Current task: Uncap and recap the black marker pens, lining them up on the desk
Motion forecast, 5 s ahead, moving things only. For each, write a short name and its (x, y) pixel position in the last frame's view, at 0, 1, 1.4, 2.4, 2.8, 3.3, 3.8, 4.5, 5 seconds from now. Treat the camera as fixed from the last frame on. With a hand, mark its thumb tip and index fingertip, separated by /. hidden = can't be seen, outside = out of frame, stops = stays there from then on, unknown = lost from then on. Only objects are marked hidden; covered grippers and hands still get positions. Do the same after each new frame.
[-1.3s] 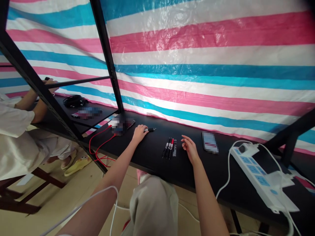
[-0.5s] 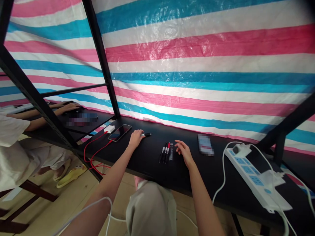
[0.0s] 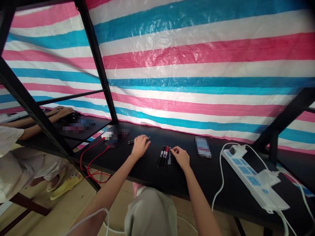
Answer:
black pen with white label: (160, 157) (155, 151) (154, 142) (160, 148) (160, 147) (160, 147) (159, 147) (145, 139) (140, 141)
thin pen refill: (170, 156) (177, 150) (182, 146) (177, 145) (178, 144) (177, 144) (177, 145) hidden hidden
left hand: (150, 142)/(149, 140) (156, 150)/(154, 150) (156, 143)/(155, 142) (163, 150)/(163, 148) (164, 150)/(163, 148) (164, 150)/(163, 148) (163, 149)/(163, 148) (147, 140)/(147, 139) (143, 142)/(142, 142)
right hand: (173, 150)/(174, 152) (179, 152)/(180, 153) (183, 143)/(181, 145) (181, 144)/(179, 144) (181, 143)/(179, 144) (181, 143)/(179, 144) (181, 143)/(179, 144) (181, 144)/(176, 145) (181, 143)/(176, 146)

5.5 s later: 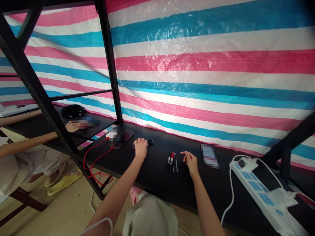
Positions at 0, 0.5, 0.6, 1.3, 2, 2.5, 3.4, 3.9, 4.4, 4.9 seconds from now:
black pen with white label: (168, 162) (168, 162) (168, 162) (167, 160) (162, 156) (165, 153) (166, 155) (147, 146) stops
thin pen refill: (176, 164) (176, 164) (176, 164) (182, 159) (183, 157) (183, 151) (178, 154) hidden hidden hidden
left hand: (147, 144)/(147, 144) (153, 145)/(152, 144) (157, 147)/(155, 147) (168, 158)/(166, 158) (165, 154)/(163, 156) (168, 154)/(168, 153) (168, 155)/(168, 155) (152, 147)/(151, 146) (147, 146)/(147, 147) (148, 145)/(147, 145)
right hand: (186, 151)/(181, 153) (182, 153)/(180, 155) (180, 154)/(180, 157) (183, 158)/(184, 158) (186, 152)/(184, 154) (189, 151)/(186, 150) (183, 153)/(180, 151) (180, 155)/(176, 154) (178, 157)/(174, 156) (174, 159)/(175, 161)

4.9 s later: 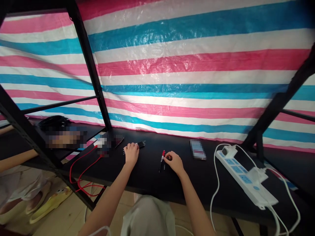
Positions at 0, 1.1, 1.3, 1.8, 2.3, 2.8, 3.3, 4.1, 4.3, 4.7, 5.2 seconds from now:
pen with red grip: (162, 161) (153, 153) (154, 154) (155, 154) (156, 155) (148, 151) (136, 150) stops
thin dark pen refill: (165, 162) (169, 154) (170, 153) (174, 150) (174, 150) hidden hidden hidden hidden hidden hidden
left hand: (138, 148)/(138, 148) (155, 153)/(154, 153) (156, 154)/(155, 154) (156, 154)/(156, 155) (157, 154)/(156, 156) (149, 151)/(149, 152) (138, 151)/(137, 150) (137, 149)/(137, 148) (143, 150)/(142, 151) (145, 154)/(143, 158) (145, 154)/(143, 158)
right hand: (165, 158)/(166, 159) (172, 156)/(172, 157) (171, 154)/(172, 156) (176, 149)/(175, 149) (175, 149)/(174, 149) (168, 151)/(165, 151) (166, 153)/(164, 153) (166, 154)/(163, 154) (166, 154)/(163, 154) (164, 154)/(165, 157) (163, 157)/(166, 158)

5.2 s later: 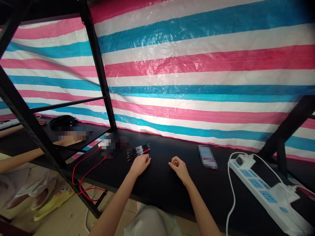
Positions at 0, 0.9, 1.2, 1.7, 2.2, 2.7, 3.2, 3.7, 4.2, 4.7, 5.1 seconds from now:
black pen with white label: (139, 153) (139, 153) (139, 153) (139, 153) (139, 153) (139, 153) (140, 152) (148, 151) (158, 155) (157, 155) (154, 153)
pen with red grip: (140, 154) (143, 153) (147, 152) (163, 156) (162, 157) (161, 163) stops
thin pen refill: hidden hidden hidden hidden hidden hidden hidden hidden hidden (172, 152) (180, 162)
thin dark pen refill: hidden hidden hidden hidden (179, 154) (171, 166) (165, 166) stops
left hand: (150, 158)/(148, 163) (143, 154)/(142, 153) (148, 151)/(148, 151) (164, 157)/(165, 156) (164, 158)/(162, 158) (164, 159)/(159, 164) (148, 153)/(146, 150) (152, 152)/(152, 149) (162, 157)/(162, 155) (161, 156)/(160, 156) (156, 153)/(154, 156)
right hand: (170, 163)/(172, 164) (170, 162)/(172, 164) (168, 161)/(169, 162) (172, 150)/(167, 149) (192, 152)/(188, 152) (172, 153)/(169, 154) (169, 157)/(166, 155) (168, 155)/(165, 153) (169, 153)/(166, 152) (181, 150)/(178, 150) (186, 150)/(183, 154)

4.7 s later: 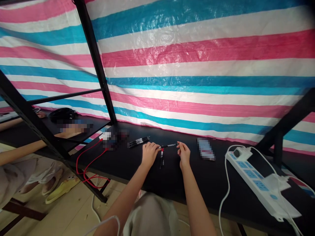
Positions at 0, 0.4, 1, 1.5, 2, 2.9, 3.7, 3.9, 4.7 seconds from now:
black pen with white label: (157, 147) (154, 146) (159, 156) stops
thin pen refill: (171, 145) (179, 154) (166, 157) stops
left hand: (161, 149)/(160, 148) (156, 146)/(154, 149) (160, 153)/(157, 156) (161, 153)/(159, 147) (161, 152)/(161, 147) (159, 153)/(157, 155) (160, 152)/(157, 155) (157, 149)/(156, 153) (144, 147)/(144, 143)
right hand: (180, 143)/(177, 143) (186, 143)/(182, 147) (168, 151)/(167, 148) (166, 153)/(165, 149) (166, 153)/(165, 148) (165, 153)/(165, 149) (166, 153)/(166, 145) (167, 151)/(166, 143) (169, 152)/(165, 147)

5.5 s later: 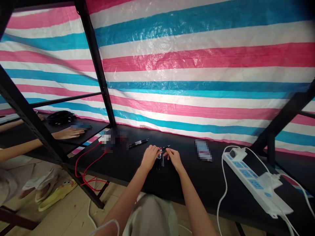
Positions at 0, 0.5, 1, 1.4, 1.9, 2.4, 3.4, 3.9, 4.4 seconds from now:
black pen with white label: (159, 151) (155, 151) (149, 148) (155, 158) stops
thin pen refill: hidden (164, 149) (177, 154) (171, 159) (164, 158) stops
left hand: (161, 152)/(160, 151) (159, 152)/(159, 151) (151, 147)/(150, 150) (154, 152)/(152, 156) (156, 154)/(154, 156) stops
right hand: (167, 148)/(163, 148) (171, 146)/(167, 145) (184, 146)/(180, 148) (172, 148)/(170, 149) (165, 155)/(164, 149) stops

